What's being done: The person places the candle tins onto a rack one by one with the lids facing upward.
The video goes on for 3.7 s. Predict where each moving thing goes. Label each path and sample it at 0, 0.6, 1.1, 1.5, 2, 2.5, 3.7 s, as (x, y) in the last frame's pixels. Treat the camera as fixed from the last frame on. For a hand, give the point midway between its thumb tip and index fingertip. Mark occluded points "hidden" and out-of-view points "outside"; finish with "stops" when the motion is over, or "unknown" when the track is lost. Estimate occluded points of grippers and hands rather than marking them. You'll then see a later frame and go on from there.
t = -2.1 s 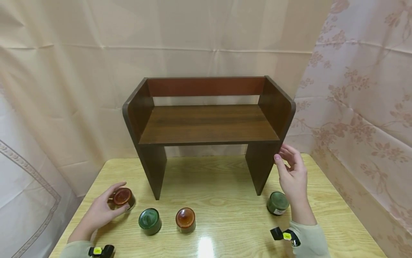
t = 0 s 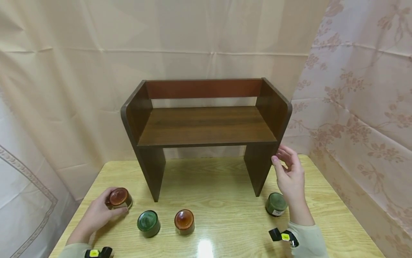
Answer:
amber glass candle jar with silver lid: (120, 199) (119, 194) (122, 191) (121, 189) (123, 186) (128, 185) (142, 181)
left hand: (127, 200) (125, 194) (128, 190) (127, 190) (130, 188) (135, 188) (146, 182)

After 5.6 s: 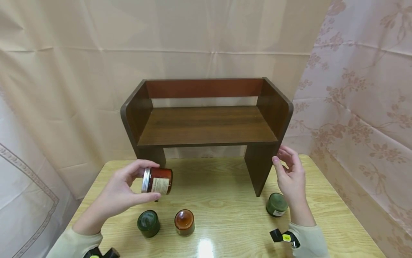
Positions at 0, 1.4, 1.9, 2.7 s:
amber glass candle jar with silver lid: (158, 181) (163, 173) (166, 162) (170, 127)
left hand: (159, 181) (164, 171) (168, 161) (177, 124)

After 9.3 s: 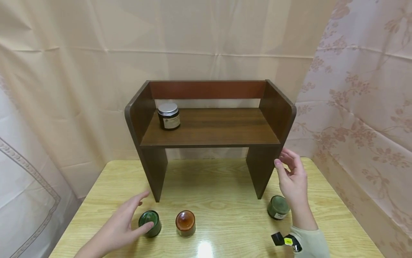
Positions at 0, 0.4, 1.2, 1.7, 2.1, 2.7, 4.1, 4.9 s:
green glass candle jar with black lid: (150, 223) (150, 223) (150, 223) (151, 224) (151, 223) (152, 224) (154, 208) (159, 192)
left hand: (154, 207) (157, 213) (161, 219) (160, 222) (160, 226) (158, 228) (160, 210) (167, 193)

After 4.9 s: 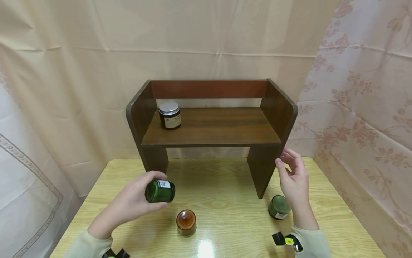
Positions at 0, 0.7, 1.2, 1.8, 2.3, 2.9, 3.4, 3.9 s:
green glass candle jar with black lid: (160, 191) (164, 184) (165, 183) (167, 183) (170, 180) (171, 179) (171, 179) (174, 181)
left hand: (168, 192) (172, 183) (174, 182) (176, 184) (179, 181) (180, 180) (181, 180) (184, 181)

